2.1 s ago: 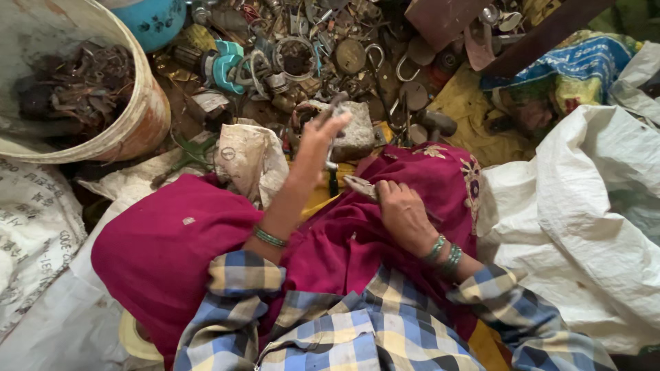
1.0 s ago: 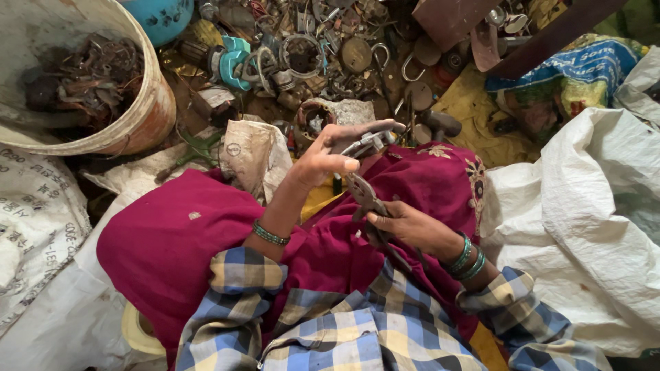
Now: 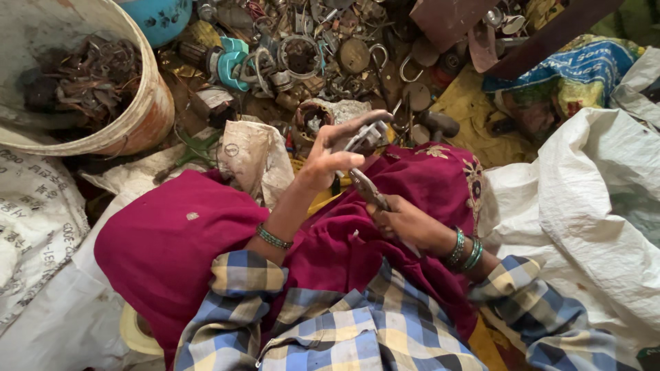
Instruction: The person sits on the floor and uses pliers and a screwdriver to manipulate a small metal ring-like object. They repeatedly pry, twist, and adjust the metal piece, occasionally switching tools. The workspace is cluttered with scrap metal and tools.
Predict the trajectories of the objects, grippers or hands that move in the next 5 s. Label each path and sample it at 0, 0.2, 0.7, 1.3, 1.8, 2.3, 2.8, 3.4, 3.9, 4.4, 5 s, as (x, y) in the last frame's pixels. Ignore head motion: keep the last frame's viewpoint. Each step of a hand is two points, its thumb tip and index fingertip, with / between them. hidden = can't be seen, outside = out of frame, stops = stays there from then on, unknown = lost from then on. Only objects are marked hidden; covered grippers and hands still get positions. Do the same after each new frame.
grey metal ring with posts: (360, 141) (357, 138) (338, 124) (304, 113) (288, 108) (292, 106) (302, 108) (320, 120) (333, 125) stops
rusty metal pliers: (378, 201) (378, 195) (384, 162) (364, 139) (360, 146) stops
screwdriver with dark green handle: (335, 182) (335, 182) (335, 182) (335, 182) (335, 182) (334, 157) (380, 166) (362, 201) (363, 203) (363, 200) (360, 205)
left hand: (353, 162)/(384, 117) (351, 157)/(374, 110) (326, 120)/(344, 83) (255, 94)/(299, 80) (249, 93)/(285, 72) (256, 91)/(291, 73) (279, 91)/(302, 62) (301, 98)/(331, 75) (331, 128)/(350, 89) (326, 126)/(348, 92) (323, 125)/(348, 89)
right hand: (369, 215)/(375, 218) (368, 206)/(375, 214) (373, 181)/(375, 180) (356, 148)/(368, 131) (333, 166)/(339, 161) (333, 171)/(344, 158) (389, 185)/(386, 172) (393, 219)/(391, 201) (391, 222)/(387, 207) (390, 220)/(392, 199) (392, 239)/(378, 212)

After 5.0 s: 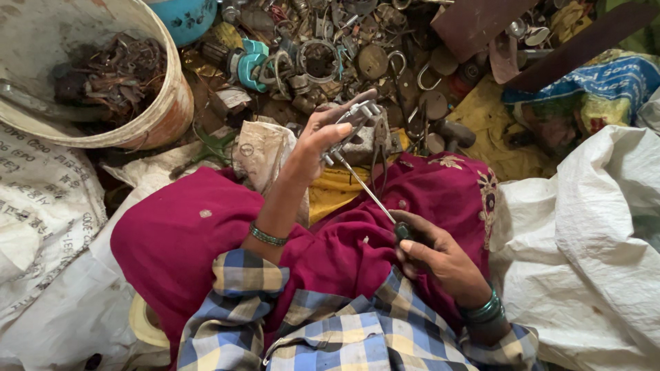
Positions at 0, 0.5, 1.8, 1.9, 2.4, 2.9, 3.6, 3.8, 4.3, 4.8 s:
grey metal ring with posts: (350, 130) (353, 130) (355, 132) (354, 131) (358, 129) (360, 135) (363, 137) (364, 136) (365, 137) (336, 122)
screwdriver with dark green handle: (387, 212) (394, 204) (400, 200) (402, 199) (403, 210) (402, 211) (409, 199) (415, 201) (417, 197) (412, 191)
left hand: (344, 130)/(370, 95) (346, 129)/(367, 96) (349, 141)/(369, 100) (348, 139)/(368, 97) (341, 148)/(372, 99) (340, 158)/(381, 110) (354, 160)/(382, 111) (356, 161)/(383, 113) (359, 162)/(383, 111) (320, 127)/(348, 80)
right hand: (404, 247)/(392, 219) (409, 228)/(403, 205) (414, 223)/(413, 202) (414, 220)/(418, 199) (421, 227)/(405, 213) (419, 230)/(405, 215) (429, 217)/(419, 193) (426, 218)/(432, 194) (427, 214)/(439, 198) (426, 207)/(430, 192)

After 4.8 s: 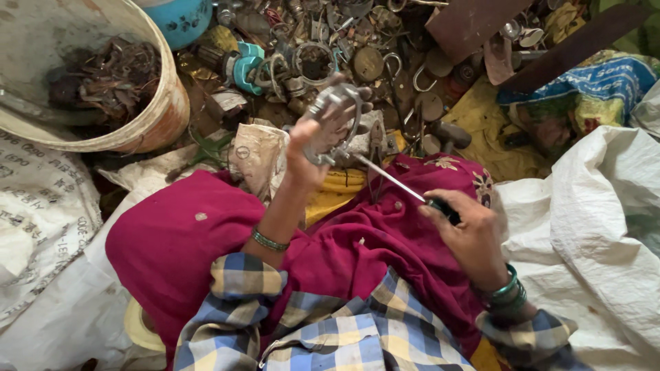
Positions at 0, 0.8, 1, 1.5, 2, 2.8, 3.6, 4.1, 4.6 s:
grey metal ring with posts: (334, 125) (327, 121) (335, 126) (355, 140) (358, 141) (340, 126) (360, 133) (368, 144) (362, 135)
screwdriver with dark green handle: (410, 193) (405, 202) (406, 205) (407, 208) (420, 193) (427, 201) (412, 209) (414, 210) (417, 197)
left hand: (317, 130)/(346, 83) (288, 105)/(329, 72) (320, 118)/(352, 83) (343, 141)/(373, 106) (349, 144)/(375, 107) (313, 125)/(355, 78) (349, 153)/(377, 97) (362, 170)/(386, 114) (356, 154)/(374, 101)
right hand: (424, 209)/(429, 194) (426, 229)/(426, 203) (425, 234)/(426, 205) (430, 238)/(422, 208) (466, 207)/(436, 193) (448, 224)/(448, 199) (433, 232)/(425, 221) (427, 231)/(429, 211) (449, 212)/(437, 191)

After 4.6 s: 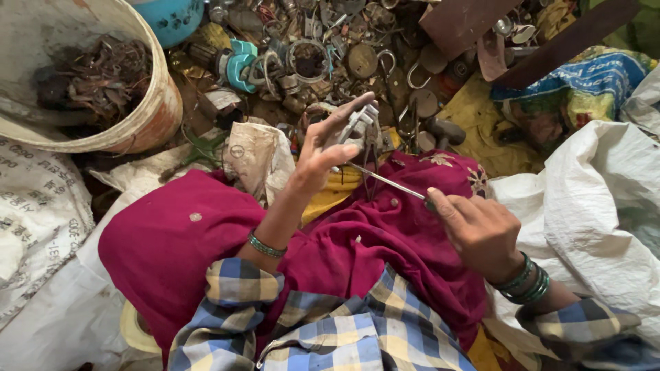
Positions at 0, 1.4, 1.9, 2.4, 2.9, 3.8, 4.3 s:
grey metal ring with posts: (356, 131) (352, 133) (299, 107) (324, 118) (326, 121) (350, 132) (350, 128)
screwdriver with dark green handle: (412, 193) (410, 198) (413, 198) (411, 205) (411, 208) (405, 206) (408, 200)
left hand: (350, 151)/(368, 96) (342, 152)/(368, 101) (245, 96)/(288, 61) (276, 108)/(323, 65) (294, 118)/(331, 66) (338, 153)/(365, 98) (340, 152)/(360, 96)
right hand: (444, 208)/(432, 187) (433, 215)/(426, 201) (426, 225)/(426, 200) (429, 234)/(430, 206) (429, 235)/(428, 209) (421, 225)/(419, 213) (424, 221)/(428, 197)

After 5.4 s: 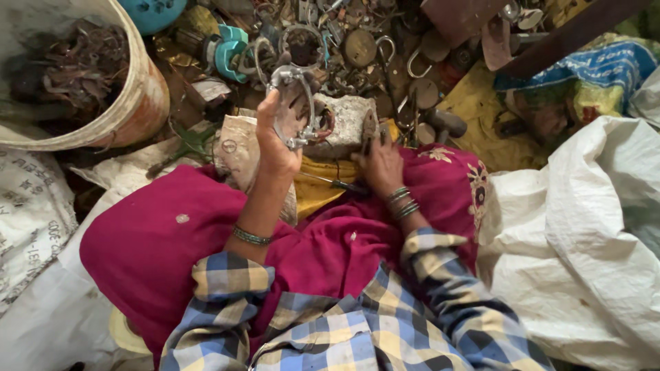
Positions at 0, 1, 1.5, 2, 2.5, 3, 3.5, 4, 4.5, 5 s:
grey metal ring with posts: (294, 108) (330, 124) (352, 143) (356, 146) (358, 150) (365, 163) (367, 166) (370, 152) (339, 125) (334, 129)
rusty metal pliers: (369, 142) (368, 213) (362, 219) (361, 218) (363, 220) (365, 224) (371, 216) (373, 204) (361, 186) (356, 190)
left hand: (270, 95)/(292, 71) (325, 127)/(351, 83) (350, 153)/(381, 116) (343, 160)/(381, 123) (342, 164)/(384, 126) (344, 192)/(392, 146) (354, 196)/(396, 147) (369, 178)/(391, 122) (354, 142)/(336, 79) (356, 143)/(330, 84)
right hand: (353, 153)/(371, 138) (376, 228)/(359, 222) (374, 227)/(356, 223) (374, 228)/(356, 224) (373, 230)/(359, 224) (368, 232)/(359, 244) (365, 228)/(368, 235) (369, 209)/(379, 206) (358, 197)/(348, 193) (348, 195)/(343, 185)

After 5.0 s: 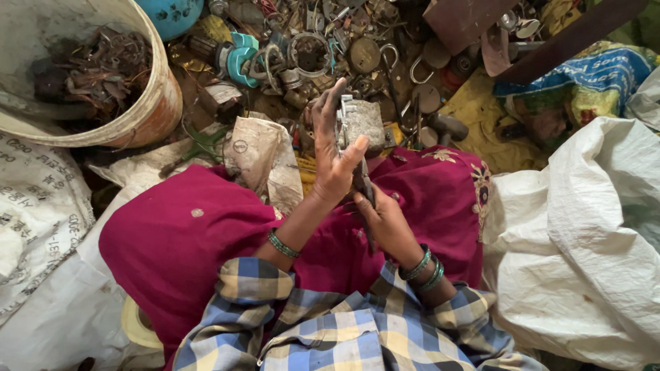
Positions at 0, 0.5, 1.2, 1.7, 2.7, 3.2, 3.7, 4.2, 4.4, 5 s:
grey metal ring with posts: (343, 128) (341, 128) (327, 133) (354, 128) (377, 143) (389, 147) (388, 152) (352, 172) (344, 182) (364, 163)
rusty metal pliers: (364, 189) (362, 187) (356, 188) (381, 191) (405, 157) (411, 152) (400, 164) (367, 216) (360, 227) (391, 207)
left hand: (366, 142)/(340, 85) (361, 143)/(336, 86) (310, 96)/(322, 108) (384, 151)/(368, 88) (374, 132)/(363, 108) (408, 184)/(377, 113) (414, 184)/(396, 104) (376, 151)/(365, 129) (370, 143)/(378, 145) (368, 148)/(383, 138)
right hand: (355, 194)/(350, 186) (354, 194)/(352, 183) (356, 196)/(360, 189) (369, 200)/(370, 203) (398, 165)/(403, 161) (408, 169)/(414, 154) (401, 181)/(397, 176) (365, 230)/(366, 225) (358, 241)/(365, 241) (386, 227)/(381, 218)

